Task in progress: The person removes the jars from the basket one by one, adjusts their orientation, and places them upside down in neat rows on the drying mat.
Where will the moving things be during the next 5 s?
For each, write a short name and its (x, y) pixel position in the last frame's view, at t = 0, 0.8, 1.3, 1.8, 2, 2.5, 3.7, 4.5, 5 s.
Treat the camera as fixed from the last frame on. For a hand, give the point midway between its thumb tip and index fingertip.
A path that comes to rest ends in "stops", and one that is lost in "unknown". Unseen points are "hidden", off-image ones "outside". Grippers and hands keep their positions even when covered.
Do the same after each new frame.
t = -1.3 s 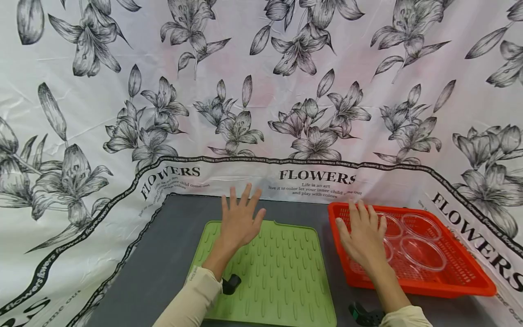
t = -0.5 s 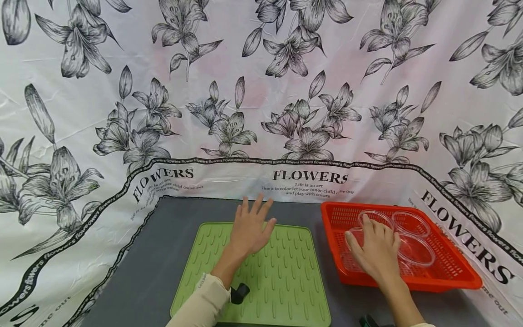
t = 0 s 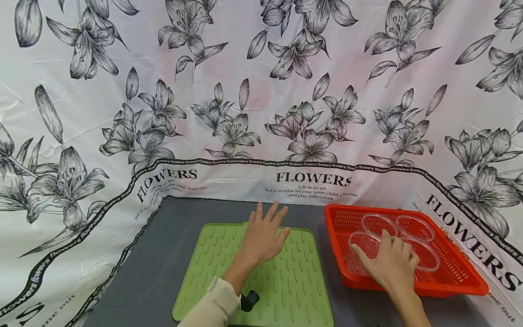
clear plastic jar: (363, 255) (363, 255) (363, 255) (362, 254) (361, 255) (363, 251) (365, 244) (361, 238) (352, 239)
left hand: (292, 217) (326, 241) (336, 250) (338, 249) (337, 248) (334, 243) (329, 236) (328, 232) (329, 231)
right hand: (370, 237) (373, 247) (372, 249) (372, 249) (371, 248) (373, 243) (375, 231) (370, 227) (360, 226)

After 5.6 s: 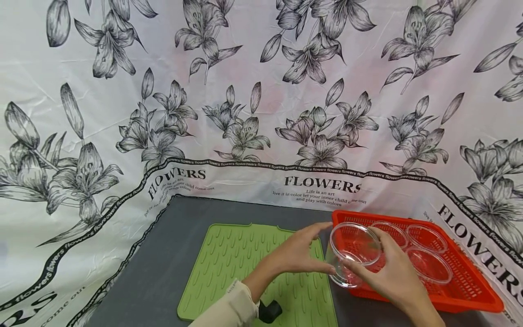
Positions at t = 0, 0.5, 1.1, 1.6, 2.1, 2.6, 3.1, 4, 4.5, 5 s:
clear plastic jar: (352, 254) (342, 262) (338, 265) (335, 264) (326, 259) (324, 259) stops
left hand: (338, 244) (336, 251) (335, 255) (333, 254) (324, 247) (319, 248) (320, 249) (319, 245) (327, 249) (329, 251)
right hand: (359, 241) (345, 248) (343, 253) (342, 251) (341, 252) (334, 255) (332, 256) (329, 257) (326, 260) (323, 260)

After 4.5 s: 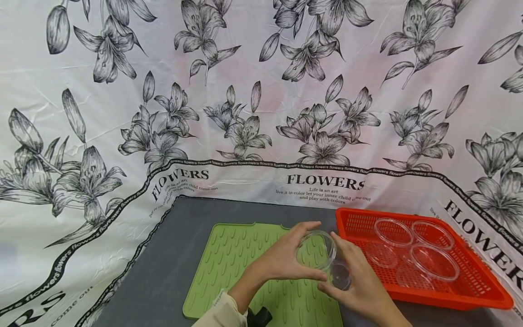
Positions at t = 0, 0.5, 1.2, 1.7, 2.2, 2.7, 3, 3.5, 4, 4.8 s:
left hand: (327, 247) (330, 249) (328, 254) (322, 248) (312, 242) (304, 238) (302, 236) (302, 237) (302, 240) (318, 263)
right hand: (327, 258) (324, 258) (324, 262) (327, 260) (334, 256) (338, 257) (339, 255) (339, 255) (335, 255) (322, 263)

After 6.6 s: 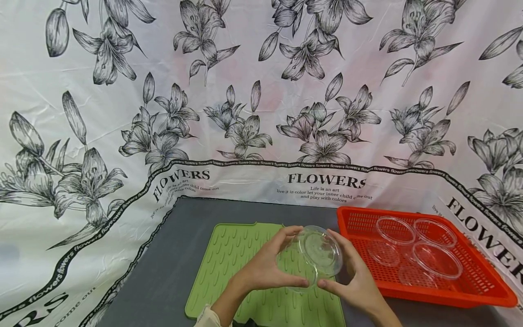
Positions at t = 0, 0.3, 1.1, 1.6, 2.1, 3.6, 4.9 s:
clear plastic jar: (311, 258) (310, 258) (305, 257) (304, 256) (295, 253) (259, 239) (245, 227)
left hand: (309, 253) (309, 253) (290, 250) (260, 245) (237, 256) unknown
right hand: (327, 252) (326, 252) (320, 248) (318, 248) (306, 247) (269, 231) (253, 218)

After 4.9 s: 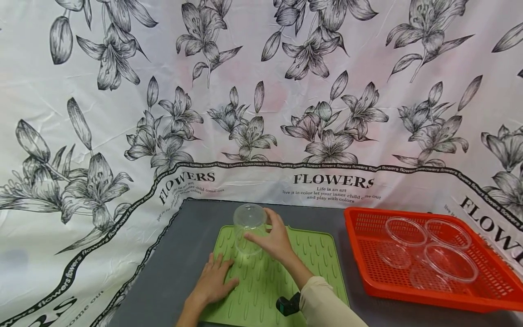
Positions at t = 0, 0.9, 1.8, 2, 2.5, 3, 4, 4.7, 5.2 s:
clear plastic jar: (250, 229) (237, 232) stops
right hand: (258, 219) (247, 222) (245, 223) (245, 223) (245, 223) (248, 225) (269, 230) (291, 233) (308, 227)

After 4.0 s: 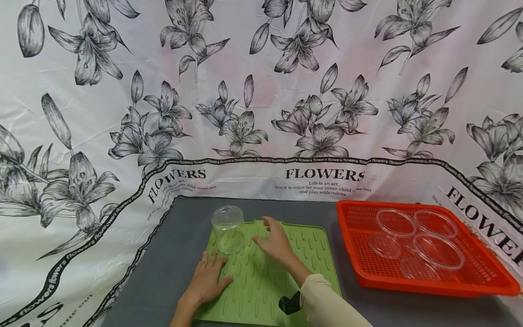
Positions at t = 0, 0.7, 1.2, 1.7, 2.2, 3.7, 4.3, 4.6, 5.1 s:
right hand: (261, 226) (283, 229) (300, 222) (322, 216) (357, 218) (447, 243) (446, 250) stops

